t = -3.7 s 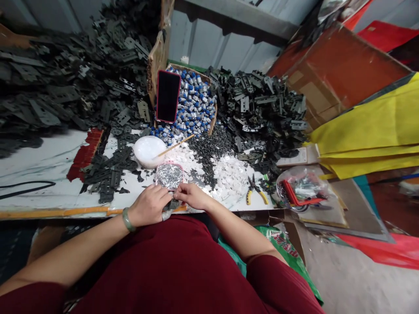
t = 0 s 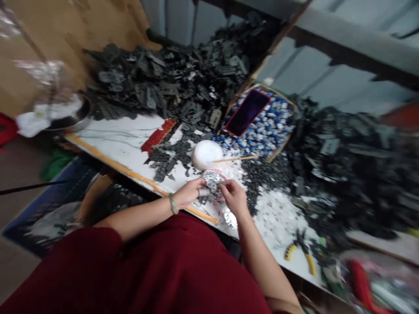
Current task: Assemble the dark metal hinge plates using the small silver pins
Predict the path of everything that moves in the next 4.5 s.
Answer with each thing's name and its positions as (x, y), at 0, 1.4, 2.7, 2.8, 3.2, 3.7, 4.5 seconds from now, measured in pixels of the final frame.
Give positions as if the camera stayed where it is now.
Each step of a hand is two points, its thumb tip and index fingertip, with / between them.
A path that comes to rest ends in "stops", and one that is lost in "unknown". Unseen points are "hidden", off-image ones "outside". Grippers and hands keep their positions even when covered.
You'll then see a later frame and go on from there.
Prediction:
dark hinge base plate: (204, 192) (208, 201) (209, 207) (211, 207) (211, 206) (209, 213) (213, 210)
left hand: (216, 193)/(212, 186) (216, 203)/(207, 195) (220, 209)/(212, 201) (220, 208)/(213, 201) (217, 210)/(213, 201) (213, 214)/(213, 206) (221, 213)/(217, 205)
right hand: (221, 183)/(220, 185) (213, 196)/(212, 199) (222, 202)/(220, 203) (235, 197)/(233, 198) (226, 198)/(224, 199) (219, 204)/(219, 206) (262, 199)/(260, 198)

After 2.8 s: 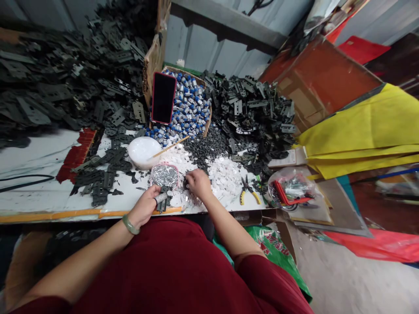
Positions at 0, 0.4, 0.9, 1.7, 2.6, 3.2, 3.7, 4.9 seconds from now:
dark hinge base plate: (162, 200) (164, 198) (165, 205) (166, 201) (161, 199) (164, 196) (162, 200) (157, 190)
left hand: (170, 196)/(163, 193) (169, 199)/(164, 192) (168, 204)/(166, 197) (173, 199)/(169, 194) (166, 195)/(166, 190) (164, 199)/(167, 188) (166, 200)/(169, 191) (160, 188)/(152, 181)
right hand: (186, 178)/(185, 180) (177, 183)/(176, 185) (172, 192)/(173, 193) (205, 168)/(204, 169) (166, 188)/(165, 190) (170, 186)/(169, 188) (168, 189)/(168, 179) (161, 187)/(160, 184)

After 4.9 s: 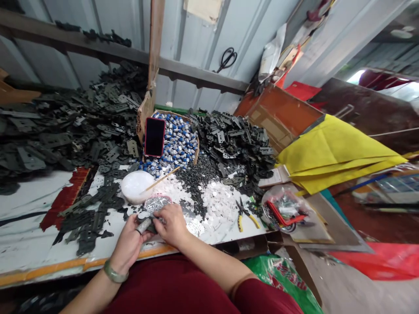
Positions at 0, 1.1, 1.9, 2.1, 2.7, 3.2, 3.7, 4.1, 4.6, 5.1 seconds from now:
dark hinge base plate: (148, 226) (124, 223) (137, 244) (141, 244) (147, 229) (152, 235) (152, 236) (151, 235) (154, 241) (151, 237)
dark hinge cover plate: hidden hidden (224, 171) (223, 171) (155, 221) (153, 232) (154, 233) (152, 232) (155, 239) (152, 235)
small blue and white part: hidden (133, 223) (145, 244) (149, 244) hidden hidden hidden hidden hidden hidden
left hand: (152, 223)/(143, 216) (130, 215)/(131, 210) (144, 232)/(146, 225) (150, 233)/(151, 226) (154, 223)/(151, 214) (161, 237)/(160, 220) (162, 236)/(159, 226) (158, 227)/(159, 220) (160, 239)/(160, 229) (156, 225)/(158, 228)
right hand: (153, 221)/(151, 218) (169, 167)/(168, 170) (223, 173)/(223, 172) (220, 172)/(223, 173) (159, 224)/(164, 224) (157, 225)/(164, 229) (182, 201)/(181, 203) (164, 222)/(163, 224) (157, 226)/(155, 226) (179, 201)/(179, 202)

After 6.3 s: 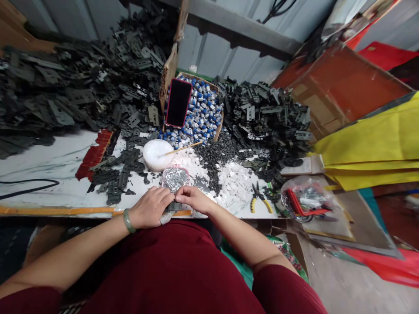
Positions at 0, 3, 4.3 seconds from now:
dark hinge base plate: (174, 207) (151, 208) (154, 195)
dark hinge cover plate: (174, 206) (152, 207) (155, 193)
left hand: (171, 207)/(174, 202) (153, 206)/(154, 205) (161, 189)/(155, 185)
right hand: (175, 199)/(178, 200) (282, 208)/(278, 204) (169, 204)/(169, 210)

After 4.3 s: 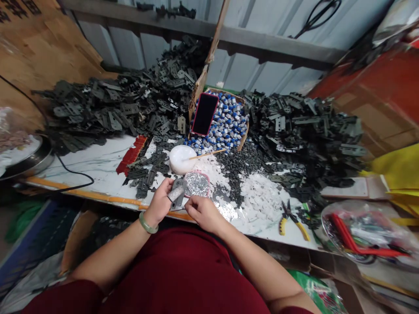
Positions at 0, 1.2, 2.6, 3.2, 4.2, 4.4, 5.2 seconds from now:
dark hinge base plate: (177, 194) (168, 191) (168, 196) (167, 194) (158, 189) (157, 188) (160, 193)
dark hinge cover plate: (177, 193) (167, 190) (167, 194) (166, 192) (158, 188) (157, 187) (160, 191)
thin metal pick tool: hidden (187, 198) (183, 201) (177, 203) (172, 198) (170, 199) (175, 198)
left hand: (183, 189)/(178, 185) (170, 182)/(173, 187) (170, 187)/(173, 190) (169, 186)/(171, 189) (158, 180)/(161, 183) (157, 180)/(159, 183) (163, 187)/(161, 189)
right hand: (188, 206)/(188, 212) (196, 199)/(196, 204) (182, 206)/(181, 206) (179, 204)/(177, 204) (175, 207)/(170, 199) (174, 208)/(170, 201) (177, 206)/(174, 199)

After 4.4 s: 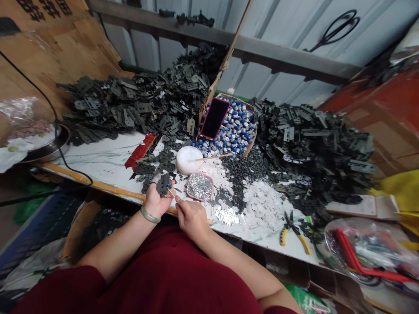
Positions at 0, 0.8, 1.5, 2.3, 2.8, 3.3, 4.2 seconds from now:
left hand: (164, 177)/(166, 180) (168, 184)/(167, 186) (170, 183)/(168, 187) (169, 180)/(171, 181) (166, 178)/(171, 183) (166, 173)/(171, 182) (171, 186)/(174, 186)
right hand: (178, 205)/(174, 199) (181, 204)/(178, 197) (185, 205)/(181, 199) (183, 206)/(179, 200) (181, 207)/(178, 204) (181, 207)/(178, 204) (190, 203)/(185, 199)

